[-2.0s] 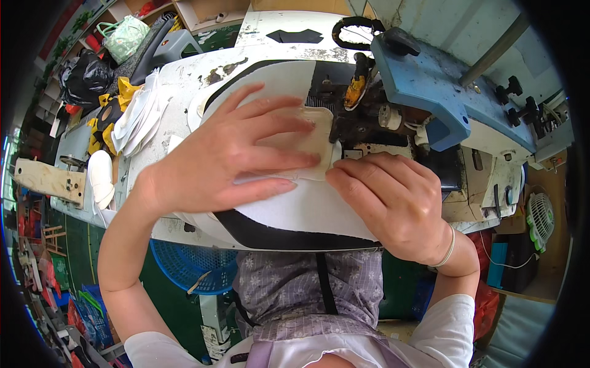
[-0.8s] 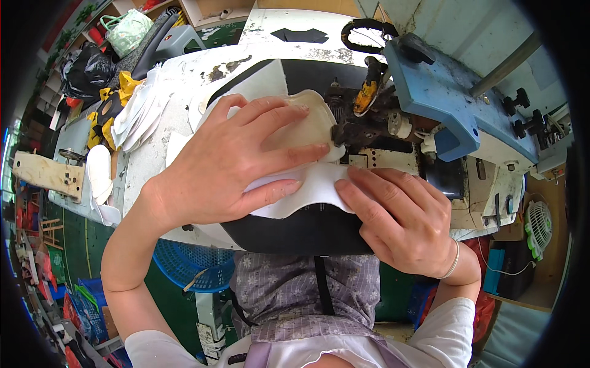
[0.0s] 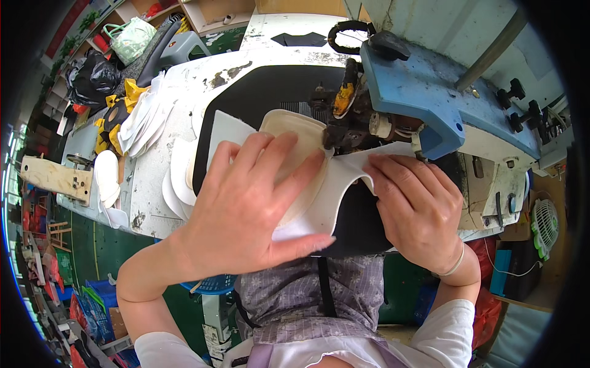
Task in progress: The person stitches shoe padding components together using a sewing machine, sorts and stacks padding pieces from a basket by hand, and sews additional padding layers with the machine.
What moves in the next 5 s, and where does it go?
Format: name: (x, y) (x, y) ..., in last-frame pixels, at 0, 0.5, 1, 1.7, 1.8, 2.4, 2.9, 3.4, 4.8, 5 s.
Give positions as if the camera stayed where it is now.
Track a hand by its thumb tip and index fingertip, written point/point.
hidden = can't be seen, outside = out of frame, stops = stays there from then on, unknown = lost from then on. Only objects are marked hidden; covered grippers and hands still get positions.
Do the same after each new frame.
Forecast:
white shoe upper with cream padding: (290, 166) (295, 157) (172, 138) (204, 260) stops
white shoe upper with cream padding: (187, 171) (187, 171) (187, 171) (212, 164) (217, 189) (231, 294) (268, 221) (287, 174) (291, 141) (290, 137)
left hand: (312, 238)/(316, 160) (300, 224)/(309, 153) (129, 194)/(116, 170) (190, 180)/(176, 159) (192, 191)/(176, 158) (211, 289)/(217, 267) (275, 167)/(260, 158) (319, 122)/(317, 106) (269, 164)/(315, 165) (264, 163)/(317, 163)
right hand: (381, 198)/(374, 170) (388, 195)/(375, 169) (286, 272)/(264, 265) (248, 181)/(225, 175) (238, 213)/(222, 211) (272, 336)/(254, 329) (337, 229)/(314, 210) (357, 203)/(343, 168) (336, 199)/(341, 187) (336, 199)/(340, 185)

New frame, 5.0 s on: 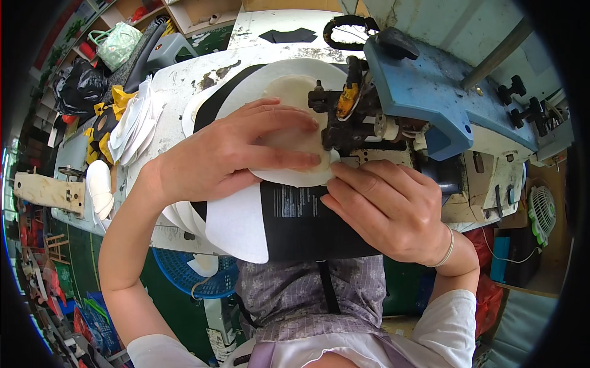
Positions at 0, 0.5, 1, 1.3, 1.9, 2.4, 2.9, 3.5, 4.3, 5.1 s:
white shoe upper with cream padding: (284, 138) (282, 127) (278, 129) (272, 134) (263, 156) (272, 154) (276, 145) (272, 146) (284, 169) (269, 145)
left hand: (259, 167)/(314, 165) (249, 155)/(311, 153) (247, 162)/(314, 149) (256, 169)/(315, 147) (286, 198)/(312, 146) (268, 191)/(301, 168) (277, 180)/(306, 154) (277, 178)/(307, 151) (294, 205)/(310, 155) (278, 175)/(302, 129)
right hand: (335, 200)/(340, 186) (335, 201)/(339, 181) (338, 195)/(340, 177) (338, 195)/(343, 179) (347, 220)/(329, 191) (351, 203)/(337, 174) (327, 251)/(323, 198) (347, 224)/(335, 194) (370, 200)/(368, 176) (377, 200)/(362, 180)

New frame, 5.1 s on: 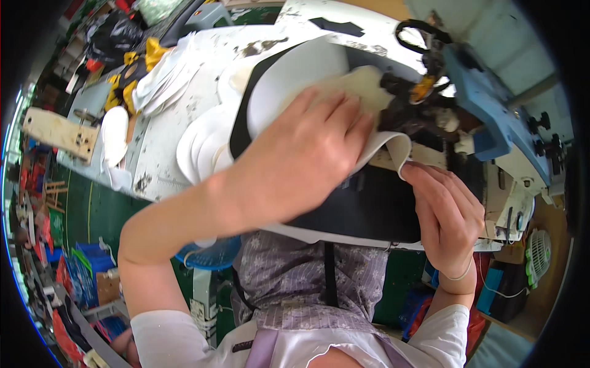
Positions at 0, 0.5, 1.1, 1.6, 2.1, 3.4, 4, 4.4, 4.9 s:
white shoe upper with cream padding: (318, 120) (155, 220) (208, 233) stops
white shoe upper with cream padding: hidden (260, 183) (250, 278) (293, 195) (320, 160) (330, 125) (333, 110) (334, 102) (324, 108)
left hand: (321, 150)/(353, 112) (167, 246)/(152, 225) (262, 240)/(271, 220) (323, 139)/(311, 125) (363, 105)/(372, 87) (303, 141)/(355, 149) (292, 125)/(357, 141) (294, 118)/(358, 133) (304, 137)/(361, 129)
right hand: (411, 193)/(406, 169) (311, 220)/(300, 208) (289, 300)/(275, 293) (368, 209)/(354, 177) (391, 195)/(387, 156) (394, 192)/(383, 159) (391, 187)/(385, 164) (392, 186)/(383, 161) (391, 182)/(385, 159)

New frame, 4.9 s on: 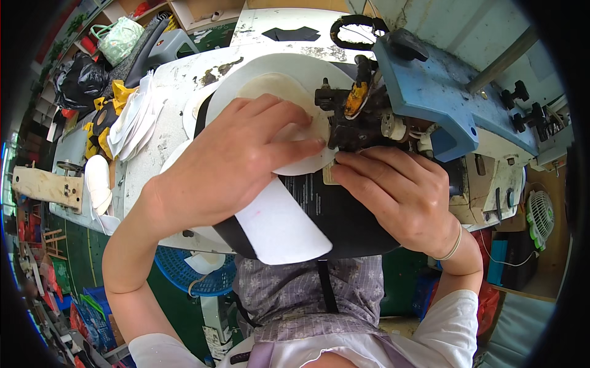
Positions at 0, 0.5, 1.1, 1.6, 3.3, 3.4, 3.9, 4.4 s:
white shoe upper with cream padding: (277, 129) (271, 166) (282, 162) (261, 142) (276, 169) (250, 170) (112, 170) (144, 158)
left hand: (258, 165)/(315, 144) (278, 193)/(311, 149) (268, 195)/(301, 172) (272, 179)/(305, 157) (320, 227)/(309, 159) (303, 195)/(305, 143) (118, 192)/(116, 162) (218, 176)/(215, 152)
right hand: (357, 192)/(344, 172) (361, 207)/(351, 183) (353, 208)/(338, 181) (321, 252)/(327, 192) (388, 182)/(379, 156) (401, 177)/(390, 155) (289, 242)/(277, 231) (284, 232)/(267, 226)

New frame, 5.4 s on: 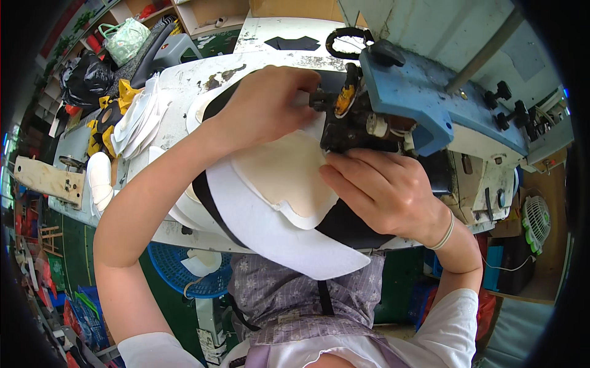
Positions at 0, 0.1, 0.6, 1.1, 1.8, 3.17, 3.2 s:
white shoe upper with cream padding: (281, 179) (283, 167) (287, 125) (282, 136) (277, 125) (270, 153) (269, 153)
left hand: (313, 110)/(310, 92) (321, 116)/(324, 89) (265, 162)/(288, 107) (266, 173)/(310, 166) (259, 158)/(306, 153) (288, 191)/(305, 158) (289, 192)/(304, 159)
right hand: (353, 195)/(332, 171) (352, 192)/(331, 168) (342, 194)/(329, 164) (351, 201)/(337, 175) (350, 199)/(335, 178) (341, 198)/(332, 173) (339, 198)/(332, 174)

